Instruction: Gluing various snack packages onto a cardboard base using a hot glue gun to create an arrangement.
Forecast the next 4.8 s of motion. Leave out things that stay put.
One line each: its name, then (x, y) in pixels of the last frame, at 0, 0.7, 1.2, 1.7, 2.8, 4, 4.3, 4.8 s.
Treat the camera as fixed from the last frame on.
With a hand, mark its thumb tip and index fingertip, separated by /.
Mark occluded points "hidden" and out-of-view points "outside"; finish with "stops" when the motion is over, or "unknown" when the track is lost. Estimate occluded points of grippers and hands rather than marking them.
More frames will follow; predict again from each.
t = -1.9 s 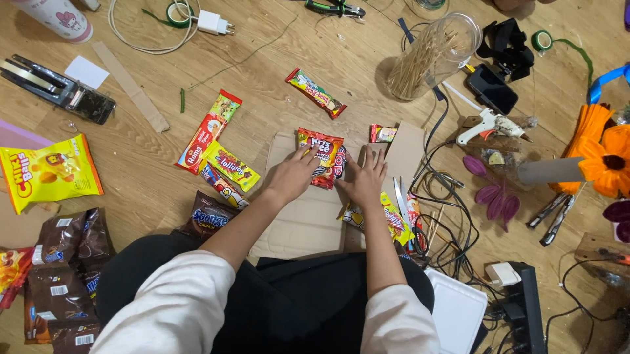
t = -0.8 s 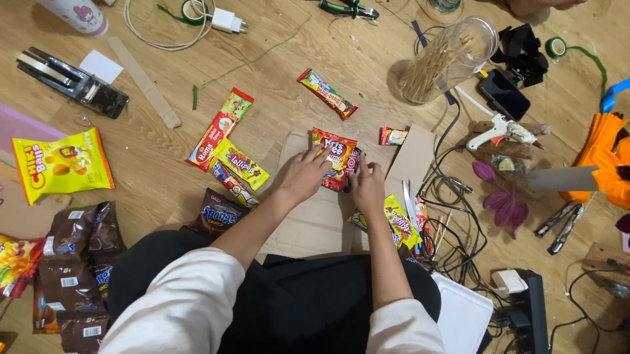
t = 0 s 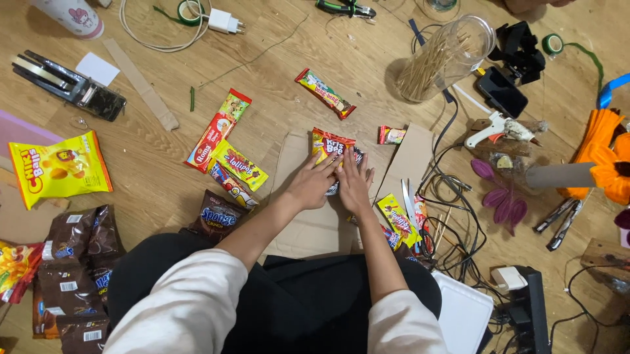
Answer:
white hot glue gun: (498, 127) (498, 127) (499, 124) (556, 140) (388, 159) (385, 159) (385, 158) (392, 154)
black and white striped snack bar: hidden (261, 132) (262, 154) stops
left hand: (327, 196)/(333, 179) (273, 139)/(255, 132) (339, 171)/(346, 148) (349, 183)/(348, 147) (333, 181)/(342, 145) stops
right hand: (338, 167)/(344, 148) (476, 169)/(483, 163) (476, 129)/(500, 134) (550, 147)/(554, 149) (368, 171)/(369, 188) (369, 171)/(376, 183) (369, 170)/(376, 183) (374, 164)/(374, 182)

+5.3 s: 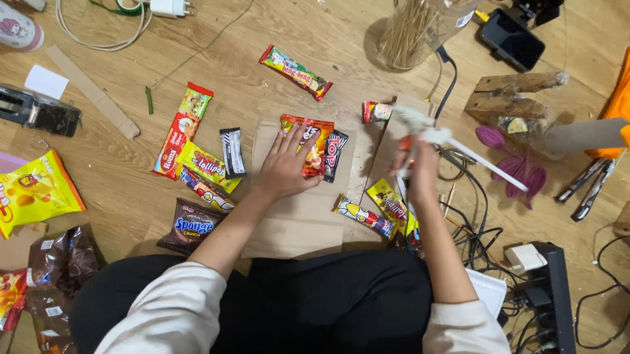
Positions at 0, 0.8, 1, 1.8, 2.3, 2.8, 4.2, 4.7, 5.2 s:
white hot glue gun: (421, 128) (550, 98) (548, 91) (523, 87) stops
left hand: (323, 180)/(321, 133) (331, 170)/(327, 135) (327, 166)/(328, 136) (326, 165)/(328, 139) (327, 165)/(328, 139) (326, 164)/(328, 139) (321, 156)/(329, 143) stops
right hand: (415, 137)/(400, 144) (550, 92)/(538, 105) (539, 85)/(529, 108) (332, 178)/(339, 141) (329, 175)/(340, 140) (329, 174)/(347, 136) (312, 203)/(317, 199) (302, 210)/(317, 179) (312, 188)/(321, 168)

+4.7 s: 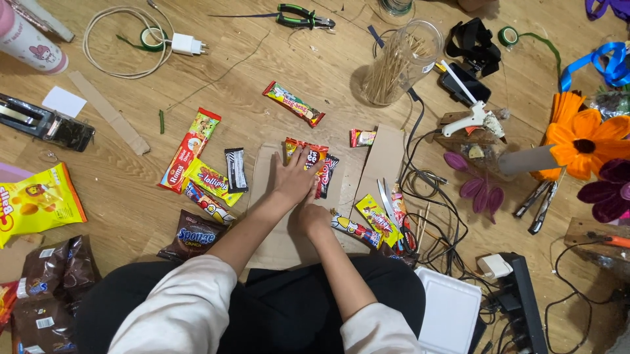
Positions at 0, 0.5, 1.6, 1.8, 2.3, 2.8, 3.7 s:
left hand: (316, 176)/(324, 164) (316, 175)/(322, 164) (319, 177)/(319, 156) (320, 179)/(320, 156) (314, 195)/(319, 156) (313, 194)/(320, 158) (324, 187)/(324, 155)
right hand: (300, 223)/(313, 196) (311, 200)/(318, 184) (327, 186)/(334, 167) (330, 176)/(336, 159) (321, 194)/(330, 162) (321, 194)/(330, 162) (338, 177)/(345, 153)

